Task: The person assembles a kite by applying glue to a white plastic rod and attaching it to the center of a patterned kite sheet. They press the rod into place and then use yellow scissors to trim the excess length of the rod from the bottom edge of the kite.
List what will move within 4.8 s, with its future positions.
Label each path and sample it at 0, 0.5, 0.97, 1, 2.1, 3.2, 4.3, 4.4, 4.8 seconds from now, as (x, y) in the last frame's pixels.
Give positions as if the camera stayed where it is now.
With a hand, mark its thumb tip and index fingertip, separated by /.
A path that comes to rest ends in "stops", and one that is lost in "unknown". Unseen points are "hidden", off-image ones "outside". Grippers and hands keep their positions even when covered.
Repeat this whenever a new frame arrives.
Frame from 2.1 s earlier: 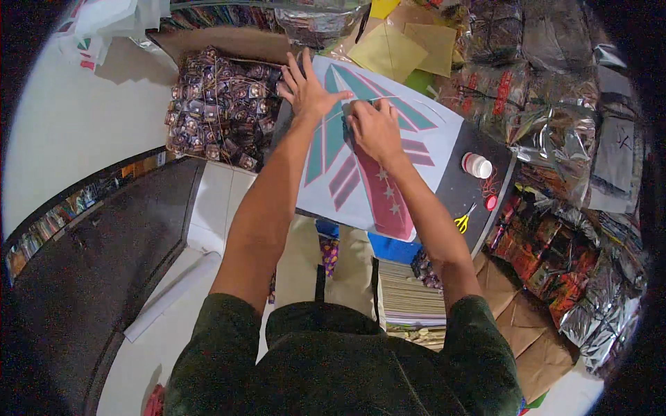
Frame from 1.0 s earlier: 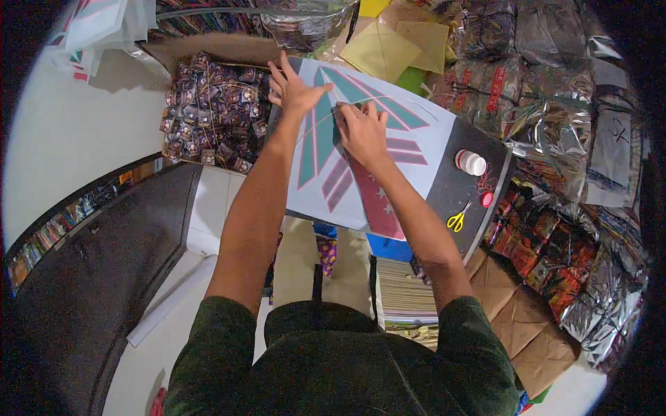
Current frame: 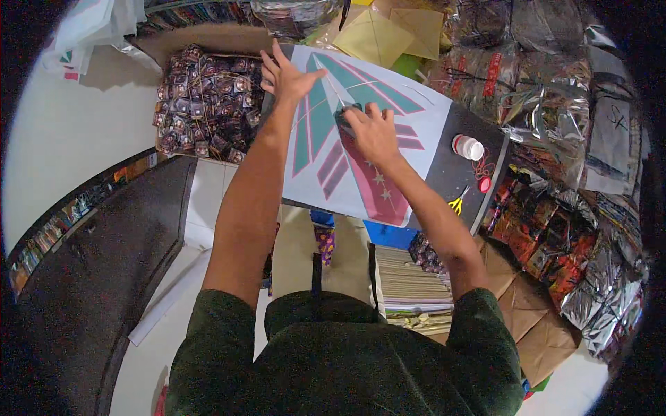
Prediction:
right hand: (354, 126)/(349, 116) (366, 164)/(363, 153) (382, 202)/(377, 190) (384, 204)/(378, 192) (396, 234)/(389, 220) (347, 236)/(357, 239) (390, 223)/(399, 227) (398, 220)/(408, 225) (390, 217)/(408, 220)

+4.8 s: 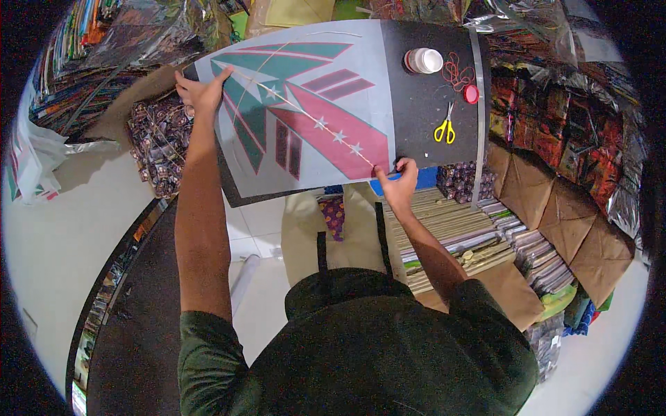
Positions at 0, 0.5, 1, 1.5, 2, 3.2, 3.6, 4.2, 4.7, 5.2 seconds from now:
right hand: (378, 168)/(399, 165) (376, 169)/(398, 162) (376, 170)/(400, 161) (377, 169)/(401, 162) (378, 167)/(401, 162) (291, 67)/(298, 40) (309, 57)/(318, 34) (332, 53)/(336, 34) (350, 53)/(353, 36) (358, 55)/(361, 37)

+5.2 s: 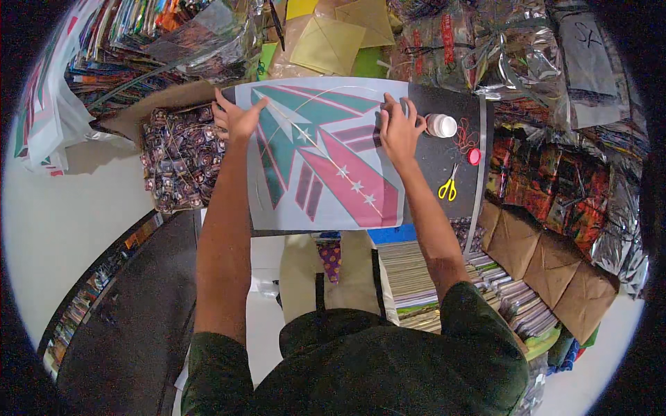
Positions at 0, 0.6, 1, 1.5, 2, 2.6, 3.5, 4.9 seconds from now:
right hand: (384, 113)/(389, 96) (392, 111)/(397, 98) (388, 109)/(392, 99) (388, 105)/(393, 95) (388, 105)/(392, 95) (390, 108)/(393, 96) (267, 197)/(266, 186) (266, 206)/(262, 196)

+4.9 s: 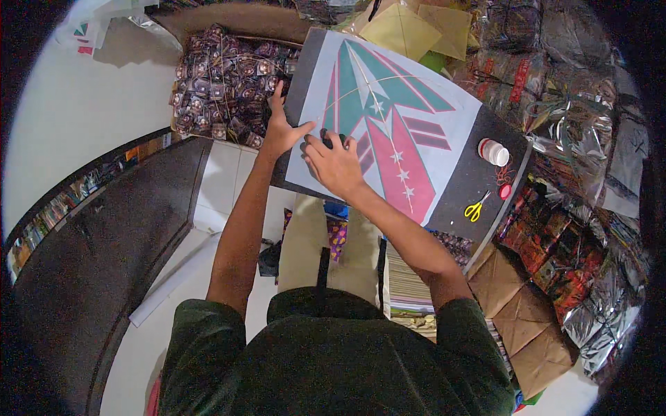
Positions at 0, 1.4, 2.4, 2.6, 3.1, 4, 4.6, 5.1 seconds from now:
left hand: (314, 124)/(282, 82) (303, 151)/(273, 107) (303, 151)/(272, 110) (304, 151)/(274, 110) (302, 154)/(275, 115) (303, 159)/(274, 119) (303, 160)/(278, 120) (302, 162)/(295, 134)
right hand: (309, 160)/(311, 149) (308, 188)/(304, 174) (310, 195)/(307, 180) (310, 205)/(310, 189) (330, 194)/(330, 179) (308, 188)/(305, 170) (313, 163)/(307, 146) (320, 150)/(312, 131)

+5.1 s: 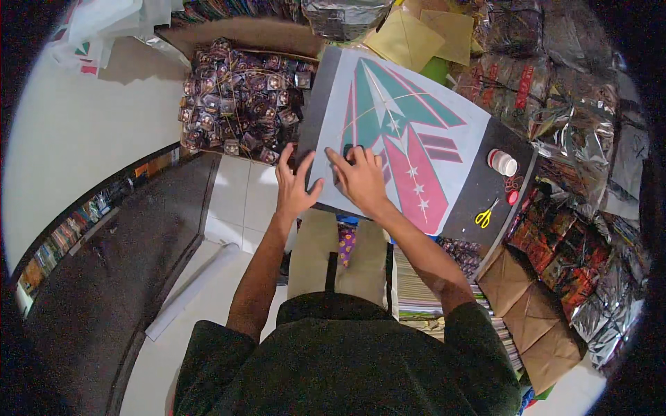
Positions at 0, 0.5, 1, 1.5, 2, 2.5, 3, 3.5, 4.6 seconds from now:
left hand: (321, 179)/(313, 153) (320, 183)/(325, 166) (320, 182)/(324, 165) (320, 183)/(324, 165) (319, 183)/(323, 164) (316, 182)/(319, 162) (315, 182)/(318, 162) (319, 184)/(322, 163) (324, 181)/(313, 160)
right hand: (339, 169)/(331, 151) (340, 163)/(336, 146) (348, 152)/(347, 134) (340, 160)/(338, 144) (363, 179)/(371, 176) (431, 226)/(440, 232) (422, 223)/(436, 230) (431, 224)/(439, 228) (412, 177)/(406, 188)

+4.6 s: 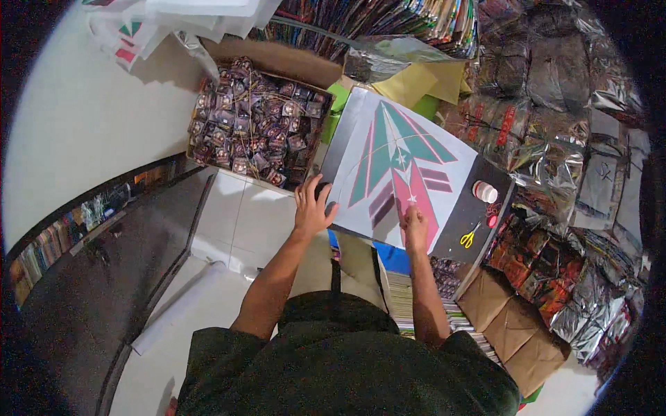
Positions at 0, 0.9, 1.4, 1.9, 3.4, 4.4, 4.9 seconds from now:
thin white rod: (407, 185) (420, 232) (408, 257) (326, 250) (331, 259) (288, 208) (315, 211)
left hand: (336, 205)/(329, 185) (407, 241)/(409, 229) (413, 274)/(416, 268) (317, 258)/(317, 255) (281, 231)/(279, 238) (286, 215)/(281, 209) (309, 220)/(313, 207)
right hand: (411, 204)/(406, 213) (433, 235)/(427, 222) (426, 277)/(424, 260) (330, 275)/(338, 264) (379, 262)/(378, 257) (321, 210)/(321, 215) (315, 213)/(321, 207)

